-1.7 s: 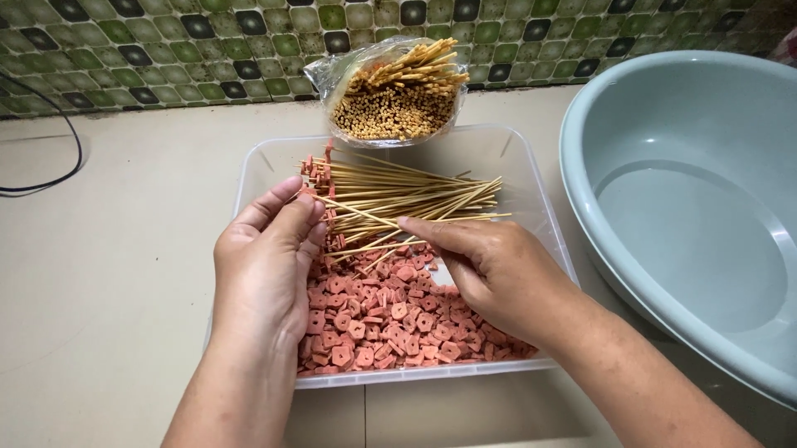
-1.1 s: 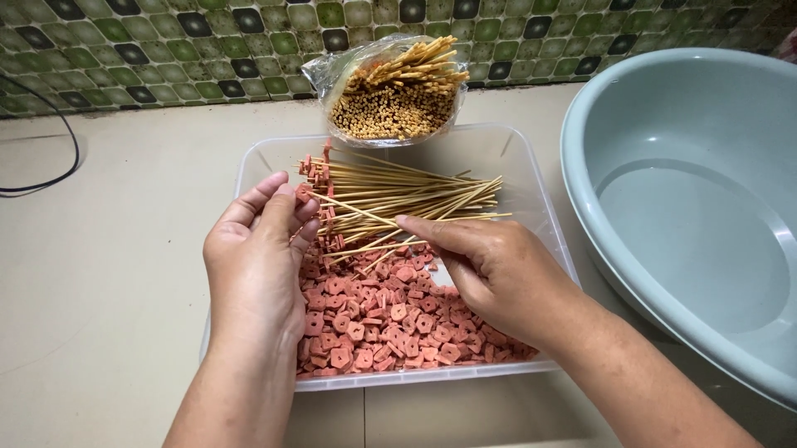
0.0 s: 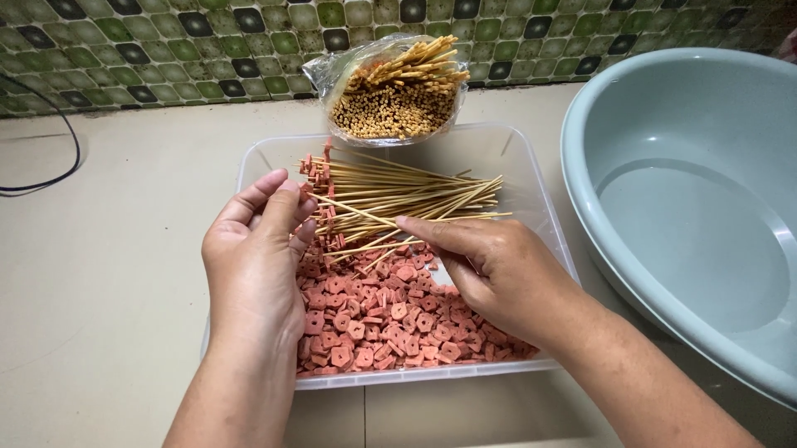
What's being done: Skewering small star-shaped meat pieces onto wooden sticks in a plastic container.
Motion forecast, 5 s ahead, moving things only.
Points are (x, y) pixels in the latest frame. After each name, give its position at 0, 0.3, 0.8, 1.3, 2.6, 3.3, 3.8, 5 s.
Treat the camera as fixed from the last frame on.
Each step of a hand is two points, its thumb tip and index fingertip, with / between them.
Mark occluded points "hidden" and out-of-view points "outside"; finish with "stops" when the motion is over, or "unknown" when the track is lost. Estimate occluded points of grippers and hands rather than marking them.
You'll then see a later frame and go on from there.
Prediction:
thin wooden skewer: (386, 221) (386, 219) (385, 219) (386, 215) (367, 221) (384, 216) (394, 197) hidden
left hand: (291, 184)/(280, 175) (304, 183)/(289, 174) (312, 186)/(297, 177) (317, 187)/(305, 176) (302, 195)/(292, 188) (292, 194)/(290, 188) (291, 189)/(288, 180) (380, 100)/(361, 76)
right hand: (444, 254)/(401, 222) (447, 252)/(403, 220) (443, 249)/(403, 216) (444, 246)/(402, 214) (436, 237)/(414, 226) (454, 240)/(439, 251) (459, 246)/(436, 208) (460, 252)/(432, 227)

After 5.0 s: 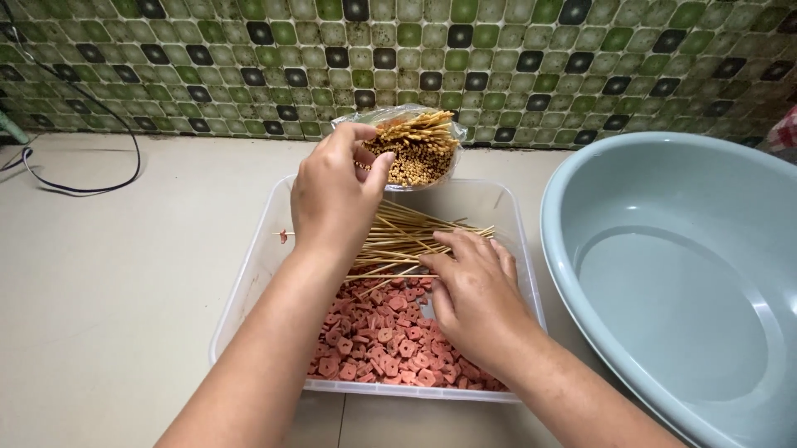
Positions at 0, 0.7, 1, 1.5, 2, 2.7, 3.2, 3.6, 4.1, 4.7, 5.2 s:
thin wooden skewer: hidden hidden (423, 126) (446, 204) (421, 202) (415, 207) (415, 210) (412, 211) (411, 210) (411, 211) (401, 238)
pink star-shaped meat piece: hidden hidden hidden hidden hidden hidden hidden hidden hidden (435, 344) (353, 210)
left hand: (384, 158)/(372, 138) (413, 143)/(411, 137) (423, 142)/(425, 132) (495, 296)/(486, 292) (462, 354)/(464, 337) (443, 352)/(455, 345) (431, 352)/(437, 352) (442, 364)/(453, 353) (430, 349)/(460, 344) (438, 350)/(461, 317) (363, 217)/(363, 199)
right hand: (441, 289)/(421, 265) (443, 288)/(422, 263) (427, 275)/(418, 255) (494, 206)/(448, 216) (458, 243)/(440, 236) (455, 247)/(434, 237) (453, 248)/(432, 238) (451, 250)/(432, 240) (452, 249)/(431, 240) (451, 249)/(430, 241) (433, 271)/(411, 254)

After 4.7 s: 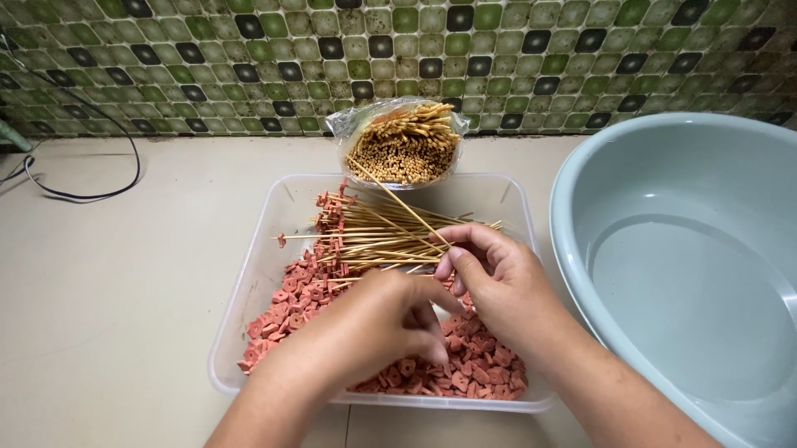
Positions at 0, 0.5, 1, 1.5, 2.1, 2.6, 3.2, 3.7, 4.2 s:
thin wooden skewer: (410, 210) (400, 240) (381, 251) (380, 249) (381, 250) (382, 250) (387, 253) (391, 253) (397, 254)
pink star-shaped meat piece: (438, 352) (348, 212) (313, 212) (317, 214) (319, 216) (320, 218) (334, 221) (344, 224) (344, 235)
left hand: (441, 359)/(465, 322) (358, 219)/(358, 199) (311, 215)/(302, 201) (315, 217)/(303, 202) (321, 217)/(307, 203) (321, 218)/(307, 205) (330, 217)/(324, 207) (346, 224)/(344, 212) (406, 270)/(410, 252)
right hand: (454, 249)/(432, 241) (435, 273)/(412, 255) (436, 290)/(404, 260) (435, 286)/(404, 257) (435, 287)/(406, 258) (440, 285)/(407, 258) (441, 288)/(410, 258) (439, 286)/(410, 257) (446, 275)/(415, 258)

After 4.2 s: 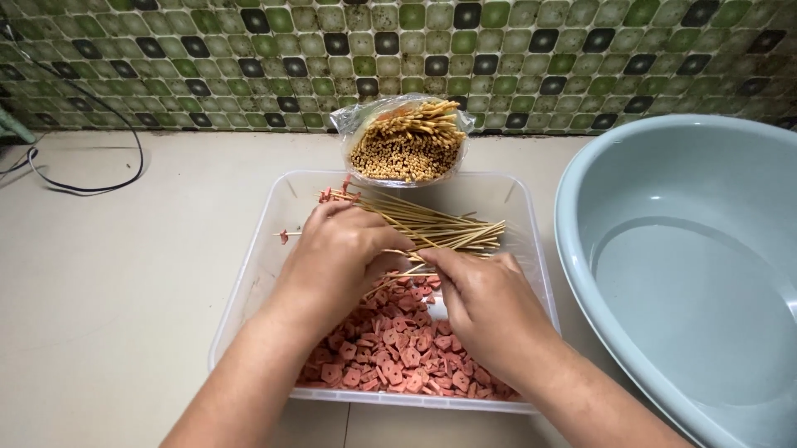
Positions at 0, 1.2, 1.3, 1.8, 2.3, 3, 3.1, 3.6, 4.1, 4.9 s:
thin wooden skewer: hidden (428, 129) (428, 129) (460, 146) (468, 215) (449, 204) (449, 203) (446, 216) (434, 206) (430, 203)
left hand: (407, 269)/(411, 250) (435, 138)/(428, 130) (430, 137)/(425, 131) (505, 172)/(478, 167) (530, 305)/(500, 275) (475, 362)/(496, 326) (479, 365)/(499, 344) (472, 393)/(485, 357) (478, 380)/(476, 356) (465, 357)/(466, 344)
right hand: (447, 275)/(416, 257) (447, 274)/(428, 238) (447, 275)/(427, 240) (463, 262)/(442, 241) (488, 215)/(461, 212) (451, 241)/(433, 231) (447, 242)/(433, 233) (448, 243)/(429, 238) (447, 249)/(429, 242) (446, 252)/(428, 246)

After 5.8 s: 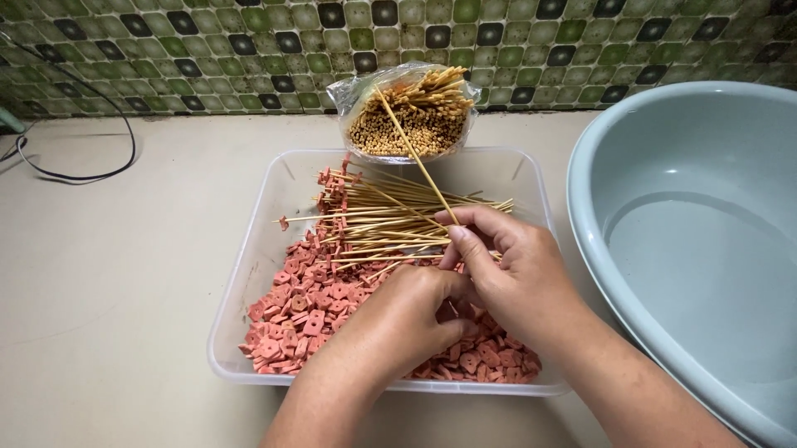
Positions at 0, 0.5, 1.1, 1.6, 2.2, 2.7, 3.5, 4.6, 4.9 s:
thin wooden skewer: (430, 180) (431, 183) (428, 189) (430, 188) (427, 182) (396, 232) (390, 235) (402, 230) (405, 231)
pink star-shaped meat piece: hidden hidden hidden (482, 334) (426, 229) (327, 195) (311, 193) (337, 190) (342, 192)
left hand: (459, 328)/(479, 315) (473, 367)/(489, 333) (476, 361)/(476, 336) (468, 335)/(476, 335) (428, 233)/(434, 225) (329, 200)/(333, 185) (305, 190)/(305, 179) (337, 198)/(338, 179) (339, 202)/(344, 180)
right hand: (456, 231)/(434, 227) (454, 232)/(432, 227) (454, 236)/(432, 228) (454, 234)/(432, 227) (459, 231)/(439, 228) (440, 268)/(405, 228) (441, 274)/(405, 232) (450, 267)/(417, 229) (449, 266)/(420, 230)

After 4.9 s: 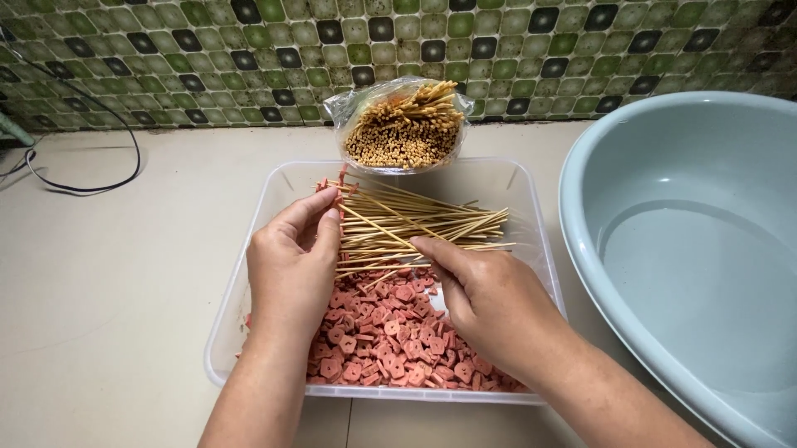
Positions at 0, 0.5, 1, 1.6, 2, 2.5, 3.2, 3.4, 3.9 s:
thin wooden skewer: (400, 240) (401, 241) (378, 217) hidden hidden hidden hidden hidden hidden
thin wooden skewer: hidden hidden hidden hidden hidden (419, 113) (447, 192) (426, 195) (419, 208)
pink star-shaped meat piece: (337, 203) (335, 215) hidden hidden hidden hidden (304, 218) stops
left hand: (335, 212)/(341, 191) (405, 241)/(407, 231) (367, 224)/(372, 217) (399, 143)/(383, 148) (415, 147)/(410, 114) (401, 114)/(408, 117) (500, 348)/(503, 340) (502, 357)/(514, 353) (471, 360)/(476, 340)
right hand: (443, 275)/(415, 240) (440, 274)/(410, 245) (441, 269)/(425, 221) (441, 270)/(423, 239) (440, 272)/(422, 246) (442, 275)/(418, 247) (460, 226)/(456, 195) (460, 235)/(436, 218) (456, 242)/(431, 232)

